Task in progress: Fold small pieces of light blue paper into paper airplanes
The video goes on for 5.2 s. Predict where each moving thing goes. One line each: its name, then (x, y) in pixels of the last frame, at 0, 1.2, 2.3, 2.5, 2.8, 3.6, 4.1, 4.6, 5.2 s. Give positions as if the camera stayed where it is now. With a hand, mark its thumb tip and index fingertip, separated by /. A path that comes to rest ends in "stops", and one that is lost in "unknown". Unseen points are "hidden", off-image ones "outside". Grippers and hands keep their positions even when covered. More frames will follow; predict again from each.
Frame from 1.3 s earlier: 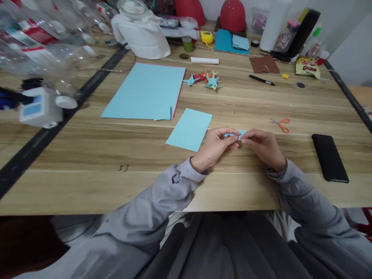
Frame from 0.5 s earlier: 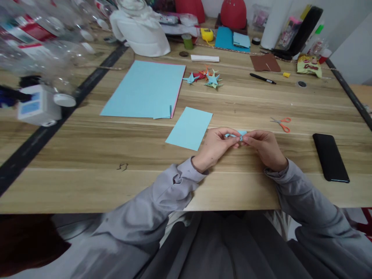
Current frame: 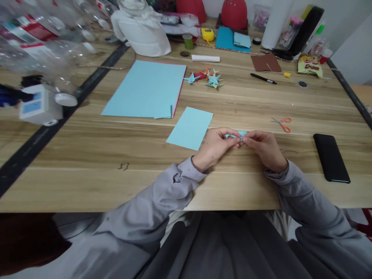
right hand: (241, 139)/(242, 142) (242, 139)/(246, 140) (242, 138)/(247, 139) (242, 139)/(247, 138) (243, 137)/(249, 137) (243, 139)/(249, 136) (241, 141)/(244, 135) (245, 137)/(242, 130) (245, 137)/(243, 131)

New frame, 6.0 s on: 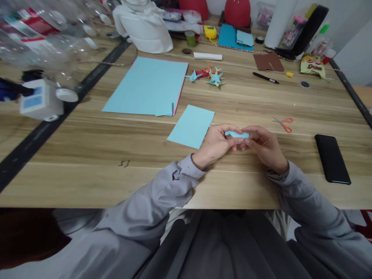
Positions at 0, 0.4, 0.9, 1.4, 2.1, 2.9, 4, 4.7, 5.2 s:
light blue folded paper airplane: (239, 135) (239, 134) (240, 134) (240, 136) (248, 130) (248, 131) (262, 135) stops
left hand: (248, 141)/(242, 134) (248, 139)/(243, 133) (246, 141)/(243, 133) (245, 142)/(244, 133) (241, 127)/(237, 129) (242, 125)/(240, 132) (253, 142)/(247, 148) stops
right hand: (243, 141)/(241, 132) (244, 139)/(242, 129) (244, 138)/(242, 130) (245, 137)/(242, 131) (254, 129)/(254, 124) (257, 129)/(257, 128) (248, 138)/(253, 146) (250, 136)/(256, 144) (255, 132)/(260, 138)

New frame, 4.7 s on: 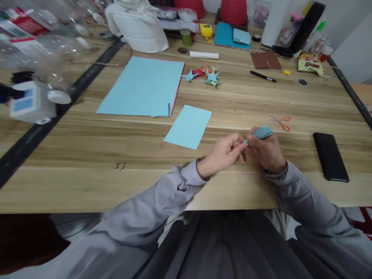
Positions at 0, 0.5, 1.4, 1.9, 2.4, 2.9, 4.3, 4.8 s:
light blue folded paper airplane: (261, 133) (260, 136) (262, 130) (263, 129) (265, 127) (259, 130) (246, 123) (251, 126)
left hand: (252, 144)/(244, 149) (252, 144)/(245, 149) (247, 140)/(246, 147) (249, 144)/(247, 142) (248, 141)/(246, 151) (250, 145)/(246, 136) (244, 132)/(244, 139) (241, 138)/(249, 135)
right hand: (248, 136)/(254, 144) (253, 131)/(258, 138) (247, 134)/(250, 138) (250, 130)/(253, 133) (251, 130)/(254, 134) (241, 140)/(249, 142) (244, 134)/(250, 136) (241, 136)/(244, 136)

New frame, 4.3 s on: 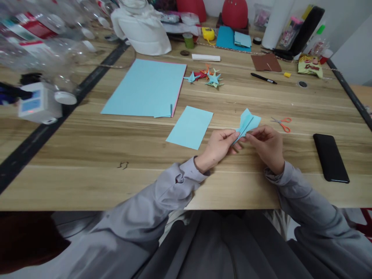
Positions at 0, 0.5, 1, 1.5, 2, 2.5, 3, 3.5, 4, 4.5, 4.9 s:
light blue folded paper airplane: (246, 124) (251, 127) (256, 135) (256, 137) (260, 135) (257, 137) (259, 136) (267, 130) (257, 135) (254, 136) (254, 130)
left hand: (245, 133)/(245, 140) (242, 139)/(250, 135) (246, 138)/(246, 138) (248, 141)/(240, 138) (247, 146)/(243, 140) (249, 151)/(247, 138) (249, 145)/(245, 144) (243, 138)/(239, 140) (246, 146)/(246, 135) (243, 142)/(245, 137) (249, 149)/(250, 141)
right hand: (245, 135)/(250, 137) (241, 136)/(244, 137) (244, 140)/(249, 138) (241, 146)/(246, 140) (248, 143)/(256, 139) (248, 141)/(250, 137) (248, 140)/(250, 137) (255, 136)/(260, 129) (249, 138)/(252, 136) (246, 140)/(250, 140) (248, 138)/(249, 134)

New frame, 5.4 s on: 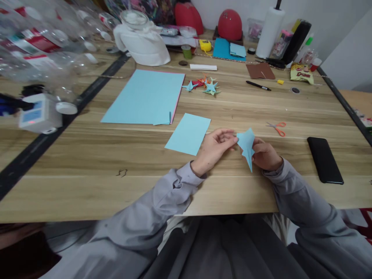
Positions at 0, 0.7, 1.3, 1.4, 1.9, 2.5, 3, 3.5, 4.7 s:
light blue folded paper airplane: (246, 146) (244, 151) (239, 162) (238, 163) (241, 160) (243, 157) (254, 140) stops
left hand: (239, 139)/(235, 133) (238, 142)/(235, 132) (243, 148)/(240, 146) (242, 145)/(238, 149) (244, 153)/(240, 147) (240, 149)/(238, 147) (241, 146)/(238, 139) (243, 145)/(237, 150) (244, 145)/(238, 150)
right hand: (250, 152)/(246, 150) (248, 157)/(242, 153) (245, 168)/(242, 167) (244, 169)/(241, 167) (247, 165)/(240, 163) (248, 166)/(241, 163) (251, 146)/(247, 140) (254, 138)/(250, 135) (251, 139)/(250, 141)

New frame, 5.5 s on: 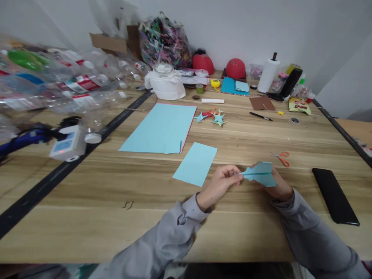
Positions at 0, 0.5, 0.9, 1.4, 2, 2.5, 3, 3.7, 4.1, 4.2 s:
light blue folded paper airplane: (259, 174) (261, 173) (257, 172) (261, 169) (252, 168) (256, 156) (239, 132) (229, 132) stops
left hand: (248, 174)/(241, 179) (248, 174)/(242, 179) (245, 170)/(239, 178) (247, 171)/(241, 180) (240, 162)/(234, 168) (229, 154)/(226, 161) (231, 156)/(228, 163) (222, 154)/(221, 156) (207, 152)/(189, 150) (200, 148)/(185, 145)
right hand: (253, 173)/(253, 175) (254, 174)/(251, 171) (251, 176)/(249, 175) (251, 174)/(251, 174) (251, 172)/(251, 167) (256, 160)/(257, 163) (233, 132)/(238, 135) (237, 144)/(238, 150) (247, 163)/(248, 168) (248, 161)/(249, 166)

